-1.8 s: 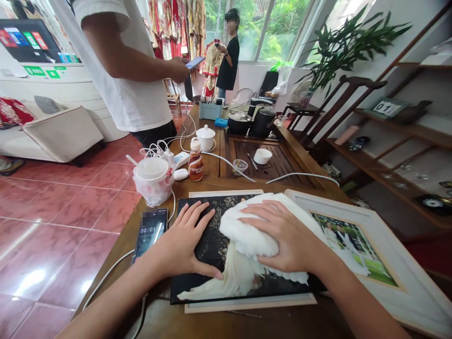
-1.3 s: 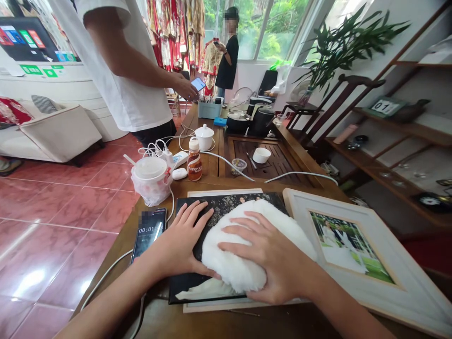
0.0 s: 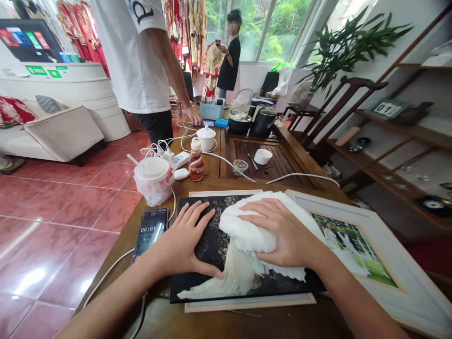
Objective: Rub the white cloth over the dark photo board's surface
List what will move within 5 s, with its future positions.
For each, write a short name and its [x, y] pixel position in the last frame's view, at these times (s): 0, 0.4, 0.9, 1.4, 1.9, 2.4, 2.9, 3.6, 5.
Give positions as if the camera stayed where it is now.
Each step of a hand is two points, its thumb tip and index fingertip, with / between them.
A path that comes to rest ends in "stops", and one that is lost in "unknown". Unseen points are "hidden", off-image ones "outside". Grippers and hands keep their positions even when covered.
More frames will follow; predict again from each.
white cloth: [263, 229] [255, 241] [262, 229] [260, 234] [257, 242] [265, 227] [254, 247] [262, 251] [268, 243]
left hand: [223, 283]/[217, 212] [222, 278]/[218, 210] [224, 280]/[218, 210] [224, 280]/[218, 211] [223, 280]/[218, 211] [224, 280]/[218, 211] [224, 285]/[218, 215] [221, 280]/[210, 239] [215, 284]/[218, 221]
right hand: [256, 250]/[237, 220] [249, 296]/[219, 248] [256, 257]/[234, 225] [255, 267]/[231, 232] [251, 288]/[222, 246] [257, 247]/[239, 218] [244, 286]/[221, 249] [235, 287]/[230, 251] [257, 274]/[241, 239]

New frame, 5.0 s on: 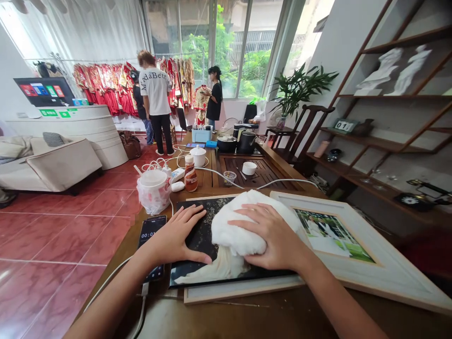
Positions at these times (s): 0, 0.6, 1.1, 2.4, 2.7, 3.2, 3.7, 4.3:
white cloth: [251, 224] [253, 224] [247, 227] [242, 226] [243, 228] [242, 226] [246, 223] [239, 230]
right hand: [246, 254]/[229, 224] [249, 254]/[234, 225] [245, 259]/[227, 225] [244, 253]/[229, 226] [245, 256]/[231, 229] [245, 256]/[229, 229] [246, 253]/[230, 224] [245, 262]/[222, 232]

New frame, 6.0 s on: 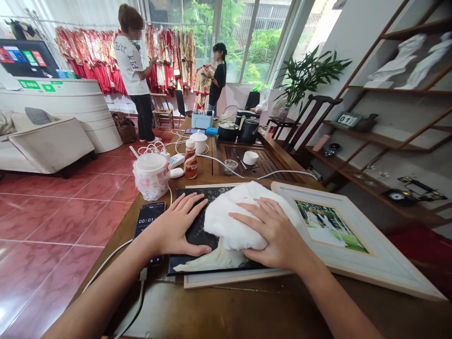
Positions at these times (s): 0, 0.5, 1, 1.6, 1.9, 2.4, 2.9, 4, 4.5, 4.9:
right hand: [244, 243]/[231, 216] [249, 237]/[236, 212] [248, 237]/[236, 213] [241, 245]/[231, 218] [245, 235]/[234, 217] [244, 234]/[234, 216] [244, 236]/[233, 218] [242, 247]/[231, 220] [243, 254]/[230, 219] [244, 252]/[233, 214]

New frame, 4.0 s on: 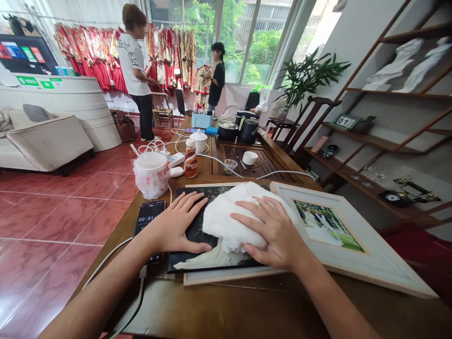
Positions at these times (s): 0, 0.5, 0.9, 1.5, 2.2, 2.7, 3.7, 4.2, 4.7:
right hand: [242, 246]/[231, 219] [242, 252]/[229, 218] [243, 251]/[233, 213] [242, 260]/[231, 215] [244, 253]/[234, 211] [247, 248]/[237, 211] [249, 245]/[239, 207] stops

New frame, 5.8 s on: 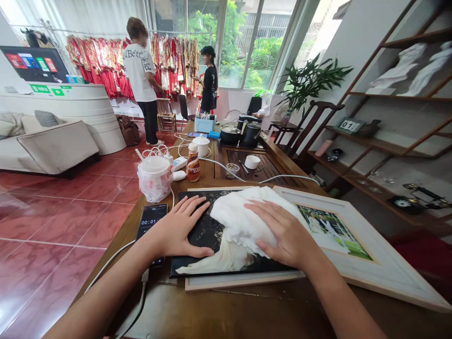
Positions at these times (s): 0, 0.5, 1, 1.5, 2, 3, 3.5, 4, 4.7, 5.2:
white cloth: [255, 219] [252, 222] [251, 222] [249, 225] [249, 226] [247, 228] [247, 227] [246, 228] [251, 224] [251, 226]
right hand: [253, 241]/[245, 208] [252, 246]/[243, 211] [252, 249]/[242, 212] [251, 251]/[241, 214] [251, 253]/[240, 216] [249, 253]/[239, 216] stops

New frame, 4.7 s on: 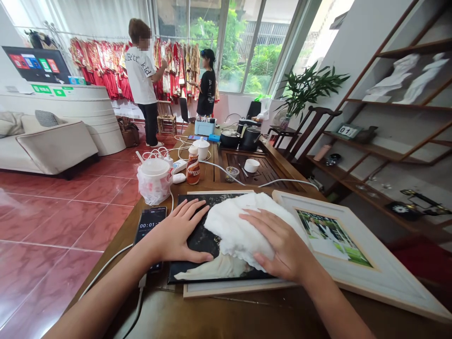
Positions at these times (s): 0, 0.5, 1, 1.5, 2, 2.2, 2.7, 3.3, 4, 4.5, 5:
white cloth: [251, 230] [251, 231] [250, 232] [248, 233] [250, 231] [243, 237] [245, 236] [256, 230] [243, 238] stops
right hand: [251, 255]/[241, 219] [249, 255]/[240, 219] [249, 255]/[241, 219] [249, 261]/[239, 222] [249, 256]/[240, 219] [246, 267]/[235, 226] [248, 262]/[237, 224] [252, 249]/[243, 217] [246, 270]/[233, 227] [244, 267]/[233, 225] [246, 263]/[235, 223]

